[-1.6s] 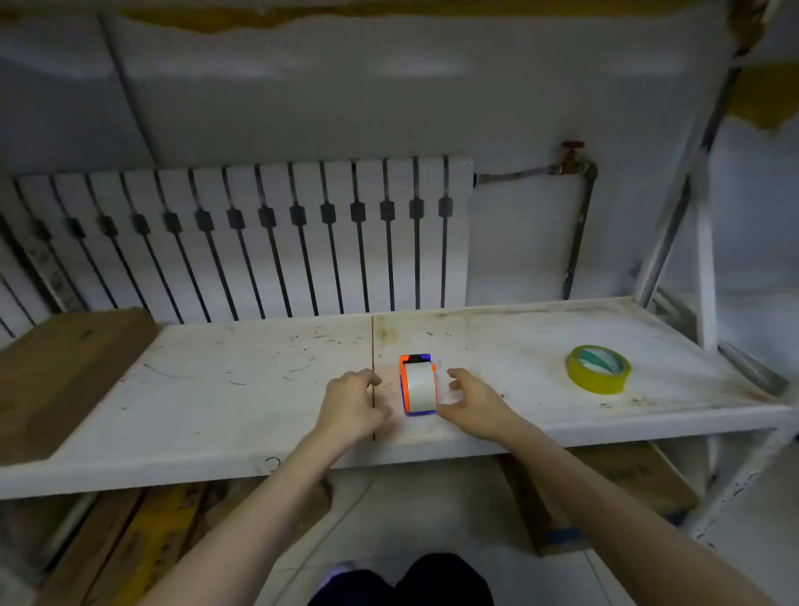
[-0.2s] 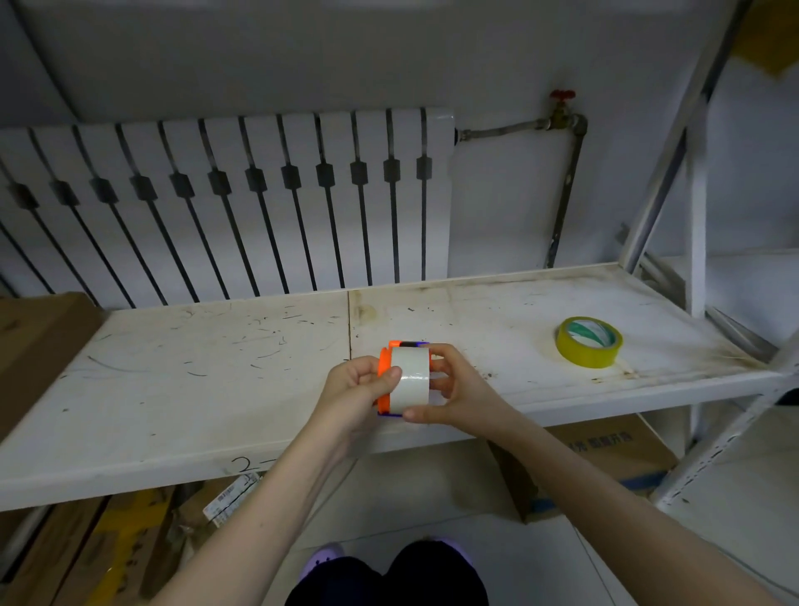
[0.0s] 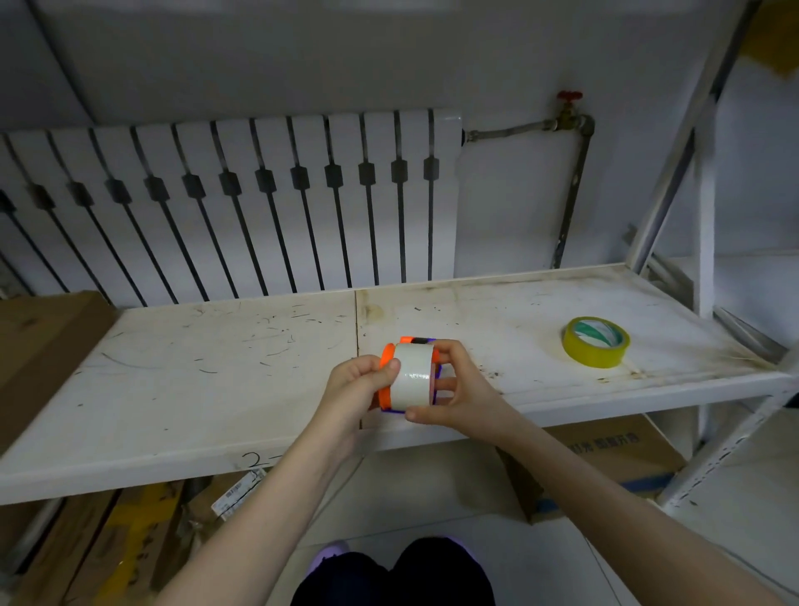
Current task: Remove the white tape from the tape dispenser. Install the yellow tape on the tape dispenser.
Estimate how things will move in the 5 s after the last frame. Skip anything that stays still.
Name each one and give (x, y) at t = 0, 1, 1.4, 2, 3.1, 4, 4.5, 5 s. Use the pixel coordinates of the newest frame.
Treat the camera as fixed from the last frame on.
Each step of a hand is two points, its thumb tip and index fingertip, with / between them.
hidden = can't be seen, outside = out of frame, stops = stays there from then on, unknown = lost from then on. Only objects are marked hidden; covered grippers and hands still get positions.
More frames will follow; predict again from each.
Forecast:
orange and blue tape dispenser: (399, 376) (412, 395) (419, 366) (413, 366) (405, 363) (365, 393) (380, 387) (385, 368)
white tape roll: (412, 377) (427, 379) (452, 359) (530, 341) (522, 343) stops
yellow tape roll: (595, 341) (595, 341) (595, 341) (595, 341) (522, 315) (434, 385) (426, 395) (423, 378)
left hand: (399, 361)/(402, 372) (410, 360)/(415, 368) (408, 344)/(406, 351) (406, 343)/(407, 347) (394, 350)/(394, 348) (356, 392)/(358, 396) (366, 391)/(371, 386) (374, 381)/(379, 373)
right hand: (403, 412)/(421, 345) (425, 403)/(424, 359) (453, 376)/(457, 338) (528, 364)/(560, 316) (542, 315)/(537, 317) (447, 376)/(442, 383) (418, 408)/(431, 356) (413, 391)/(429, 345)

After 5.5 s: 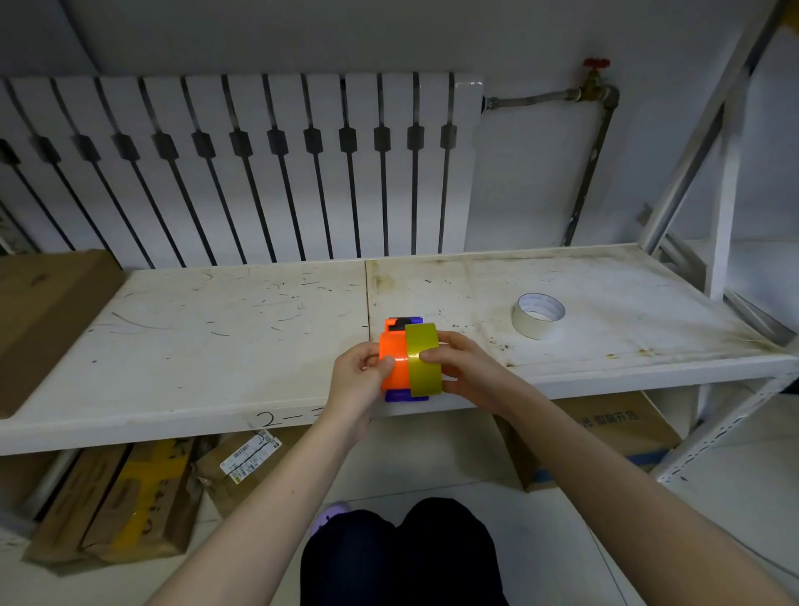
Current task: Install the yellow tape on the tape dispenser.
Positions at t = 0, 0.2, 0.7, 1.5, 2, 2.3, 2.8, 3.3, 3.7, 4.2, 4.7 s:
orange and blue tape dispenser: (398, 359) (398, 363) (413, 361) (408, 364) (408, 359) (410, 368) stops
yellow tape roll: (423, 360) (415, 366) (408, 371) (408, 381) (405, 377) (398, 377) (398, 378) (398, 367) stops
left hand: (393, 352)/(396, 346) (391, 352)/(400, 355) (403, 361)/(406, 362) (390, 374)/(402, 373) (389, 376)/(402, 374) (388, 361)/(392, 363) (390, 359)/(392, 360) (386, 383)/(402, 373) (383, 362)/(389, 366) (388, 349)/(391, 358) (390, 349)/(394, 358)
right hand: (414, 356)/(418, 336) (405, 361)/(409, 346) (416, 358)/(433, 317) (400, 359)/(387, 354) (406, 374)/(402, 377) (402, 391)/(401, 339) (399, 386)/(403, 337) (401, 361)/(410, 329) (392, 398)/(412, 333) (396, 382)/(412, 332) (399, 382)/(411, 332)

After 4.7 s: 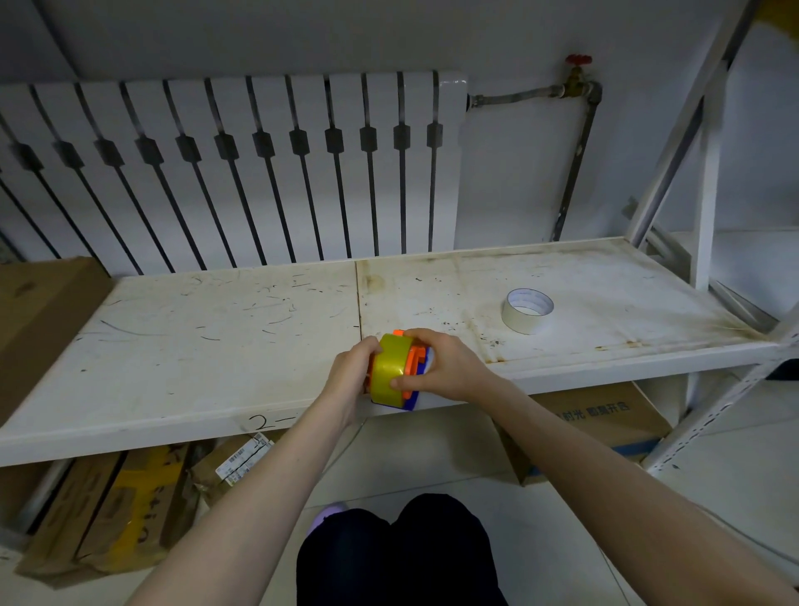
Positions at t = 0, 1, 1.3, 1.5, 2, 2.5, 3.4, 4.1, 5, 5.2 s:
orange and blue tape dispenser: (404, 370) (404, 367) (405, 368) (409, 367) (406, 368) (403, 368) (401, 365) (397, 384) (386, 366) (400, 363)
yellow tape roll: (392, 370) (391, 368) (391, 369) (394, 368) (392, 370) (391, 369) (391, 368) (380, 371) (382, 346) (386, 355)
left hand: (380, 348)/(385, 357) (385, 349)/(384, 351) (380, 336)/(376, 352) (383, 336)/(393, 331) (381, 348)/(382, 335) (383, 335)/(390, 326) (371, 345)/(379, 335) (392, 367)/(365, 321) (404, 356)/(395, 344) (393, 377)/(381, 345)
right hand: (389, 381)/(401, 331) (384, 394)/(396, 334) (385, 393)/(396, 337) (385, 393)/(398, 338) (384, 392)/(399, 339) (386, 391)/(396, 337) (384, 389)/(401, 337) (388, 337)/(387, 345) (400, 322)/(398, 328) (438, 317)/(432, 330)

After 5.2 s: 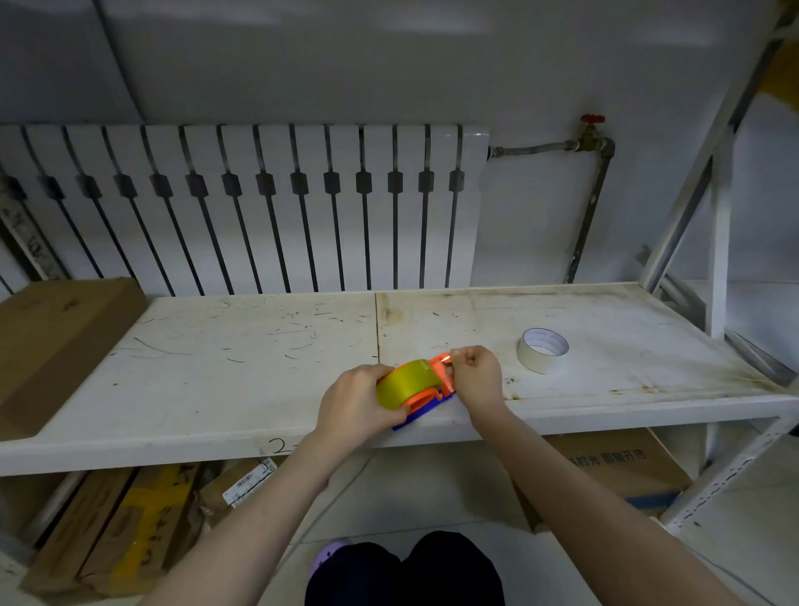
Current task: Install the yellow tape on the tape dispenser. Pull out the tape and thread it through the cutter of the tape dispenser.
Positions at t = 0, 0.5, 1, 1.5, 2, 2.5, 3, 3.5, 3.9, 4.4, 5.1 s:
orange and blue tape dispenser: (419, 395) (416, 395) (427, 394) (429, 402) (419, 407) (421, 407) (420, 408) (421, 414) (407, 418) (388, 412) (389, 408)
yellow tape roll: (406, 386) (407, 374) (414, 376) (414, 379) (403, 389) (407, 383) (408, 384) (406, 390) (393, 393) (372, 398) (358, 391)
left hand: (413, 408)/(401, 376) (434, 387)/(398, 339) (433, 379)/(416, 349) (434, 390)/(415, 355) (422, 395)/(402, 352) (437, 382)/(420, 353) (431, 388)/(420, 356) (434, 402)/(427, 348) (418, 401)/(412, 340) (398, 407)/(387, 371) (401, 407)/(406, 354)
right hand: (457, 352)/(451, 364) (431, 355)/(437, 362) (444, 354)/(450, 351) (434, 333)/(439, 327) (463, 383)/(471, 379) (454, 361)/(464, 353) (438, 357)/(432, 350) (439, 341)/(434, 330) (466, 352)/(474, 342) (455, 376)/(466, 369) (443, 389)/(453, 388)

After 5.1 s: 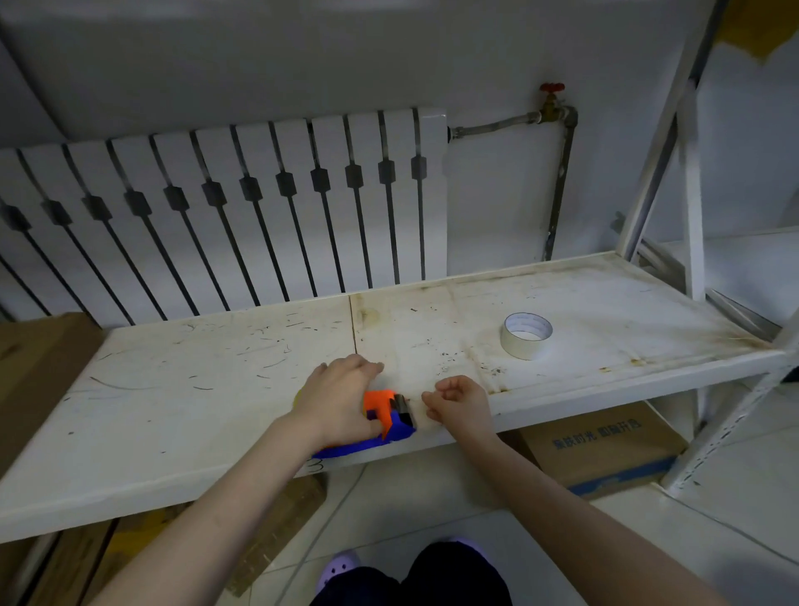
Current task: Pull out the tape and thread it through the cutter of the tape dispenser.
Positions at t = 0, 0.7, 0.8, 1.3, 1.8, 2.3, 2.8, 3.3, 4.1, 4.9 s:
orange and blue tape dispenser: (370, 422) (365, 423) (365, 424) (363, 424) (363, 424) (365, 422) (362, 422) (360, 423) (416, 370) (415, 368)
yellow tape roll: (333, 409) (318, 404) (317, 403) (316, 399) (317, 400) (320, 404) (319, 403) (322, 409) hidden (404, 384)
left hand: (381, 420)/(381, 361) (382, 423)/(381, 414) (380, 425)/(381, 417) (375, 426)/(378, 419) (377, 425)/(381, 410) (359, 432)/(380, 400) (393, 434)/(397, 372) (416, 442)/(395, 404) (443, 388)/(424, 350) (448, 382)/(415, 346)
right hand: (426, 393)/(436, 390) (440, 399)/(444, 399) (440, 404)/(444, 404) (432, 421)/(437, 420) (437, 407)/(440, 411) (433, 402)/(436, 401) (436, 400)/(442, 408) (433, 410)/(446, 409) (433, 347)/(436, 335) (440, 335)/(456, 304)

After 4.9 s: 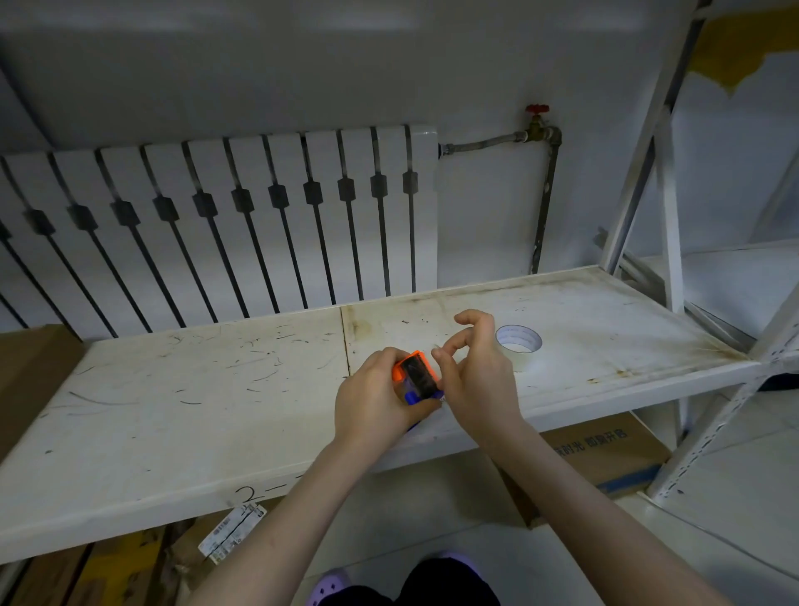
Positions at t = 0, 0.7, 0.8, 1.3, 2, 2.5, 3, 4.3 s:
orange and blue tape dispenser: (411, 381) (415, 383) (415, 383) (415, 385) (420, 387) (416, 391) (392, 392) (469, 335)
yellow tape roll: (399, 397) (401, 395) (401, 395) (401, 395) (406, 395) (400, 398) (377, 399) (474, 356)
left hand: (443, 395)/(410, 359) (443, 401)/(416, 356) (441, 403)/(415, 357) (442, 404)/(418, 358) (448, 408)/(422, 363) (445, 413)/(420, 366) (419, 405)/(391, 362) (388, 349)/(381, 350)
right hand: (435, 348)/(452, 317) (440, 356)/(467, 336) (438, 359)/(466, 342) (451, 353)/(455, 337) (453, 360)/(466, 345) (437, 371)/(440, 373) (407, 378)/(407, 388) (449, 380)/(491, 321)

